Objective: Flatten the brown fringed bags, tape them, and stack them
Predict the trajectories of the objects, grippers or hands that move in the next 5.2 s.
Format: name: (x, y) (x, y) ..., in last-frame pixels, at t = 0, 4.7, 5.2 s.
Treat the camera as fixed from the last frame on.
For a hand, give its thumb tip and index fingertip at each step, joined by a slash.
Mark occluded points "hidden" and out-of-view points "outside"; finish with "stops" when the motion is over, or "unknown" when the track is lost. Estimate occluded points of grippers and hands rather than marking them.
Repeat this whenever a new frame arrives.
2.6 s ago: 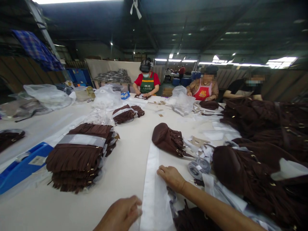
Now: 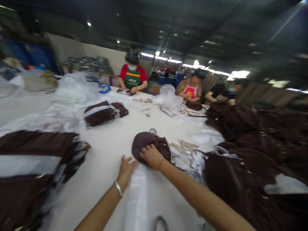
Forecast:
brown fringed bag: (150, 148) (148, 162) (146, 151)
translucent white wrapping strip: hidden outside (129, 228)
right hand: (142, 159)/(141, 158) outside (142, 154)/(137, 151)

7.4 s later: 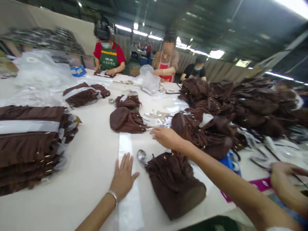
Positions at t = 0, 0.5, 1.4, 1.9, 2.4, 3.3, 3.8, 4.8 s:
brown fringed bag: (175, 184) (183, 187) (174, 180) (171, 178) (170, 176) (172, 180) (172, 182) (166, 183)
left hand: (137, 171)/(134, 158) (166, 183)/(165, 191) (164, 188)/(160, 181) (160, 185)/(156, 180) (163, 187)/(160, 187) (168, 188)/(162, 184) (161, 189)/(165, 185) (161, 194)/(153, 186)
right hand: (156, 138)/(151, 134) (206, 190)/(196, 183) (185, 181)/(183, 182) (187, 197)/(184, 185) (190, 193)/(185, 193) (188, 193)/(177, 181) (185, 210)/(173, 195) (150, 148)/(154, 151)

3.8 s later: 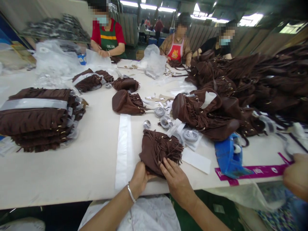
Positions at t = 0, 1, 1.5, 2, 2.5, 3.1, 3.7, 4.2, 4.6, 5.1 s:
brown fringed bag: (160, 153) (155, 154) (155, 151) (158, 140) (155, 130) (162, 152) (159, 153) (160, 152) (162, 150) (163, 151)
left hand: (150, 158)/(155, 156) (149, 162)/(145, 157) (136, 158)/(143, 153) (141, 147)/(147, 143) (156, 131)/(164, 125) (154, 164)/(157, 150) (150, 183)/(157, 175) (158, 178)/(162, 173) (156, 175)/(160, 168) (154, 171)/(161, 166)
right hand: (170, 176)/(160, 164) (144, 126)/(149, 130) (149, 124)/(150, 130) (149, 122)/(150, 123) (148, 107)/(149, 104) (148, 123)/(151, 125) (173, 167)/(165, 161) (171, 165)/(166, 156) (172, 172)/(168, 170) (169, 178)/(164, 172)

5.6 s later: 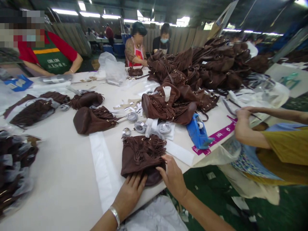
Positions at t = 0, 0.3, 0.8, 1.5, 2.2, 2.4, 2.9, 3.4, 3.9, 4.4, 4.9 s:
left hand: (138, 186)/(147, 177) (141, 187)/(151, 177) (140, 188)/(149, 178) (146, 187)/(149, 185) (142, 187)/(145, 176) (141, 190)/(143, 179) (127, 183)/(137, 171) (124, 181)/(135, 172) (128, 185)/(135, 172) (151, 180)/(153, 162) (151, 180)/(151, 160)
right hand: (161, 170)/(161, 160) (160, 170)/(163, 159) (165, 172)/(164, 173) (155, 175)/(145, 167) (149, 184)/(140, 172) (146, 188)/(140, 173) (146, 189)/(141, 175) (168, 177)/(163, 171) (165, 178)/(162, 175) (167, 179)/(162, 177) (158, 140)/(156, 136)

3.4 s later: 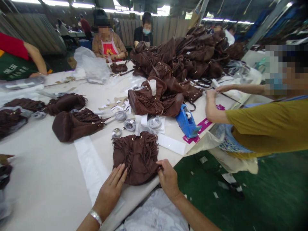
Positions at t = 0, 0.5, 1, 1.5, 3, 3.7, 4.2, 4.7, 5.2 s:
brown fringed bag: (136, 158) (136, 158) (137, 157) (137, 159) (134, 154) (129, 151) (133, 150) (134, 151) (135, 153)
left hand: (117, 182)/(128, 170) (122, 184)/(128, 170) (146, 175)/(145, 158) (145, 175)/(144, 156) (137, 164)/(137, 153) (128, 145)/(129, 141) (126, 145)/(129, 145) (131, 143)/(134, 144) (133, 144)/(135, 144)
right hand: (161, 169)/(156, 165) (160, 170)/(156, 168) (161, 171)/(156, 170) (148, 135)/(146, 131) (141, 138)/(140, 135) (143, 139)/(135, 140) (132, 143)/(131, 145) (131, 144)/(130, 145) (129, 144)/(128, 143)

